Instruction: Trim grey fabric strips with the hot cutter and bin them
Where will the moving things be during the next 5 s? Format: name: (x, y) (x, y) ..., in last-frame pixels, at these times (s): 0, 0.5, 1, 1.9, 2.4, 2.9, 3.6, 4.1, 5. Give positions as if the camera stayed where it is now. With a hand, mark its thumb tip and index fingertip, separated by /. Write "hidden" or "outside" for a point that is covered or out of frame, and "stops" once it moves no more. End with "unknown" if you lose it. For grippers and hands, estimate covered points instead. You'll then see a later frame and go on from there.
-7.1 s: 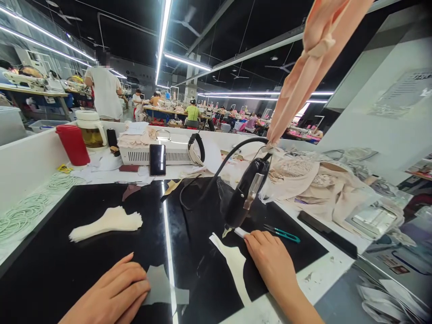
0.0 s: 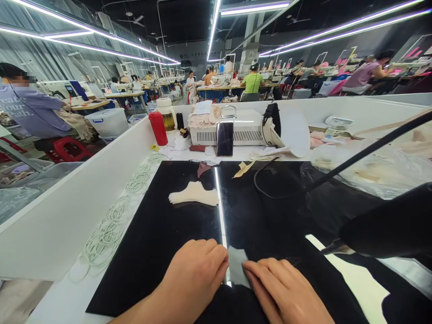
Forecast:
grey translucent fabric piece: (237, 267) (237, 267) (235, 266) (240, 260) (248, 274) (252, 283) (255, 285) stops
black handheld hot cutter: (391, 225) (391, 225) (391, 225) (391, 225) (391, 225) (418, 202) (342, 215) (344, 216) (323, 214)
left hand: (222, 258)/(222, 271) (221, 257)/(220, 269) (220, 255)/(224, 264) (244, 283)/(243, 273) (262, 309)/(240, 277) (261, 312)/(244, 284) (266, 318)/(245, 289) stops

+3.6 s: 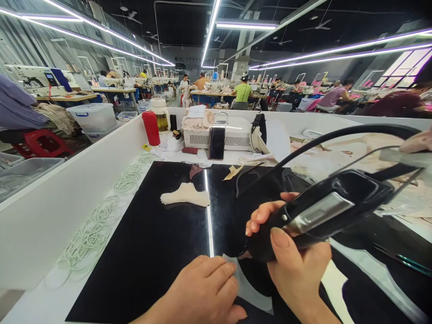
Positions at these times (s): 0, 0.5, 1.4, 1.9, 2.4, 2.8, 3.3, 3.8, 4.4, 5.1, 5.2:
grey translucent fabric piece: (242, 281) (242, 282) (241, 283) (241, 282) (242, 283) (243, 284) (244, 283) (244, 283) (246, 283) (209, 282) (209, 283)
black handheld hot cutter: (314, 212) (315, 213) (299, 212) (291, 207) (354, 229) (407, 270) (406, 269) (416, 294) (402, 245) (280, 224) (277, 224)
left hand: (250, 310)/(232, 285) (249, 309)/(232, 287) (249, 308)/(231, 286) (248, 309)/(235, 280) (246, 308)/(241, 283) (246, 311)/(241, 284) (244, 309)/(240, 285) (244, 307)/(240, 285) (241, 300)/(245, 277) (200, 286)/(201, 279) (200, 284)/(201, 281)
right hand: (268, 221)/(284, 199) (270, 222)/(284, 201) (259, 216)/(273, 201) (253, 213)/(264, 197) (301, 237)/(308, 212) (358, 271)/(352, 233) (354, 281)/(349, 239) (368, 296)/(355, 245) (351, 284)/(348, 209) (229, 244)/(243, 211) (228, 247)/(242, 214)

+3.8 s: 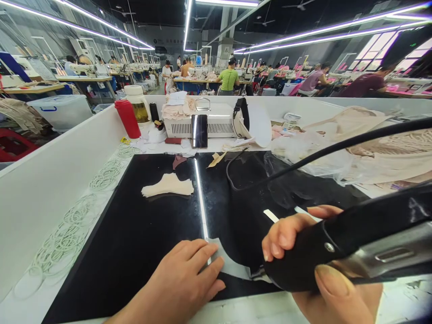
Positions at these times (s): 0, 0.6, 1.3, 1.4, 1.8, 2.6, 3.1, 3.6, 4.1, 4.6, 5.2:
grey translucent fabric piece: (225, 261) (227, 260) (194, 265) (194, 265) (193, 268) (192, 269) (188, 268) (192, 269) (209, 267) (209, 268) (207, 272)
black handheld hot cutter: (358, 248) (351, 210) (239, 204) (235, 204) (233, 212) (232, 209) (233, 221) (239, 220) (276, 197) (268, 201) (250, 224)
left hand: (225, 281)/(223, 263) (222, 276)/(226, 255) (186, 270)/(186, 264) (186, 268)/(186, 265) (185, 268)/(187, 265) (180, 281)/(186, 269) (178, 279)/(181, 270) (177, 278)/(188, 265) (191, 273)/(199, 257) (196, 299)/(214, 246) (197, 303)/(217, 248)
right hand: (318, 255)/(313, 213) (300, 248)/(306, 180) (196, 227)/(213, 194) (195, 230)/(212, 198) (191, 236)/(210, 200) (193, 234)/(210, 200) (195, 238)/(209, 204) (197, 242)/(211, 206) (243, 210)/(254, 184) (227, 221)/(240, 190) (225, 229)/(239, 198)

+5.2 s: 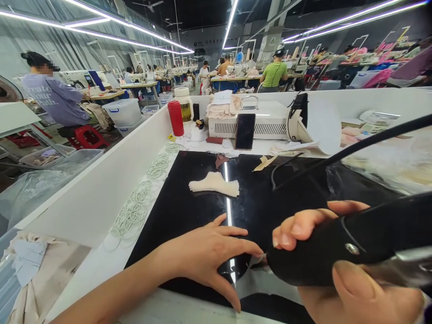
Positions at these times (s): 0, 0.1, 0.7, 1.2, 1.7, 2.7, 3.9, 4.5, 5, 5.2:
grey translucent fabric piece: (258, 281) (258, 281) (252, 281) (256, 272) (238, 244) (240, 247) (243, 249) (249, 240) (255, 256) (255, 256)
black handheld hot cutter: (361, 248) (358, 256) (339, 268) (361, 259) (414, 238) (365, 217) (359, 261) (399, 242) (397, 234) (383, 241)
left hand: (246, 310)/(272, 260) (247, 312)/(270, 259) (248, 308)/(268, 261) (243, 298)/(253, 270) (227, 228)/(232, 224) (248, 305)/(257, 245) (248, 298)/(255, 245) (231, 239)/(236, 244) (246, 268)/(253, 258) (248, 274)/(254, 260)
right hand: (320, 244)/(331, 212) (328, 254)/(329, 216) (320, 263)/(291, 253) (359, 272)/(346, 212) (351, 240)/(359, 206) (302, 222)/(318, 198) (316, 263)/(326, 225) (345, 236)/(362, 206) (343, 237)/(353, 205) (330, 246)/(339, 209)

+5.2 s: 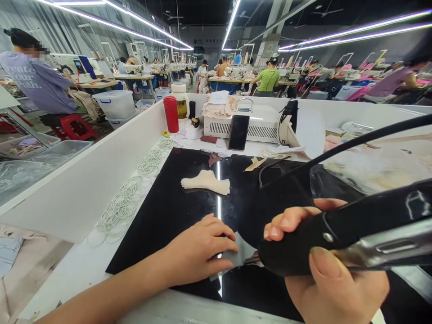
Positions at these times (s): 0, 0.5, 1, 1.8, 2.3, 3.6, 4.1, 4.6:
grey translucent fabric piece: (241, 251) (245, 247) (245, 248) (243, 249) (243, 253) (239, 252) (239, 250) (226, 238)
black handheld hot cutter: (351, 234) (364, 214) (353, 232) (350, 240) (388, 225) (402, 206) (428, 208) outside
left hand: (233, 268)/(240, 255) (233, 276)/(243, 258) (235, 286)/(244, 261) (239, 294)/(245, 262) (242, 306)/(251, 265) (229, 251)/(234, 235) (227, 247)/(228, 249) (222, 232)/(219, 230)
right hand: (308, 239)/(317, 206) (307, 221)/(325, 201) (301, 236)/(313, 209) (301, 248)/(311, 216) (329, 219)/(349, 198) (352, 207)/(373, 191) unknown

